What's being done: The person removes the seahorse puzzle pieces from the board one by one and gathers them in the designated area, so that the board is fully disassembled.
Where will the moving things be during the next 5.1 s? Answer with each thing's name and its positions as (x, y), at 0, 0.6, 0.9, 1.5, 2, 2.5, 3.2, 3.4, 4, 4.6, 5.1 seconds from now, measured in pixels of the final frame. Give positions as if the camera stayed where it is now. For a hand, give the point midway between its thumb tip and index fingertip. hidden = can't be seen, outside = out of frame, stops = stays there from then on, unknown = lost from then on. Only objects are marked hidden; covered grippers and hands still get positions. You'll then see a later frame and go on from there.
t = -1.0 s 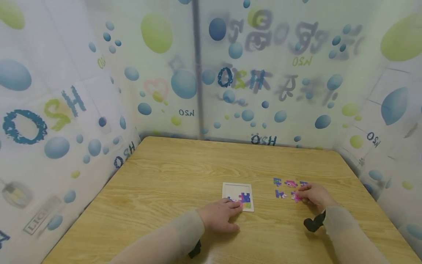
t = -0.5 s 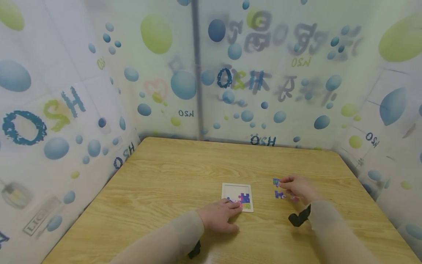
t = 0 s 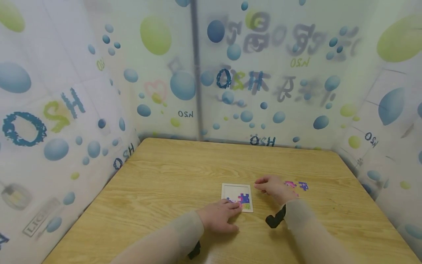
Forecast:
right hand: (252, 185) (238, 192) (238, 194) stops

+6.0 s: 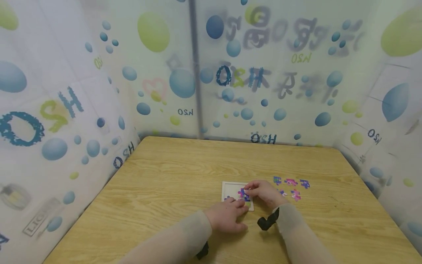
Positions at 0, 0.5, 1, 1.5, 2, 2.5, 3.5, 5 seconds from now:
purple and magenta puzzle piece: (244, 194) (245, 192) (257, 190) (280, 189) (299, 191) (308, 194) stops
right hand: (242, 191) (243, 189) (254, 186) (276, 187) (297, 190) (306, 194) (308, 194) (250, 191)

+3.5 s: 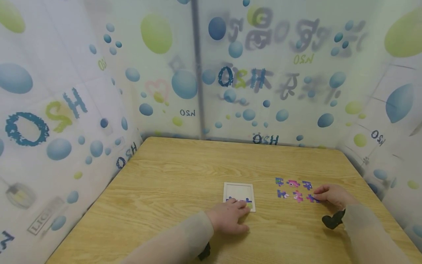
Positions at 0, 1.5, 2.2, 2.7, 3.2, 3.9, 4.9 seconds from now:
left hand: (247, 219) (247, 219) (247, 219) (247, 218) (246, 216) (233, 220) (227, 224)
right hand: (310, 195) (252, 192) (246, 197) stops

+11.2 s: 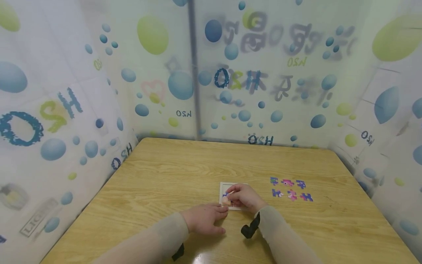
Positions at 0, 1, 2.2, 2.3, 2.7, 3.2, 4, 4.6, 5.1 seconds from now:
peach and blue corner puzzle piece: (226, 198) (228, 197) (258, 191) (264, 191) (277, 197) (279, 205) stops
right hand: (224, 195) (225, 193) (255, 188) (260, 188) (274, 195) (278, 203) (277, 200) (251, 191) (235, 193)

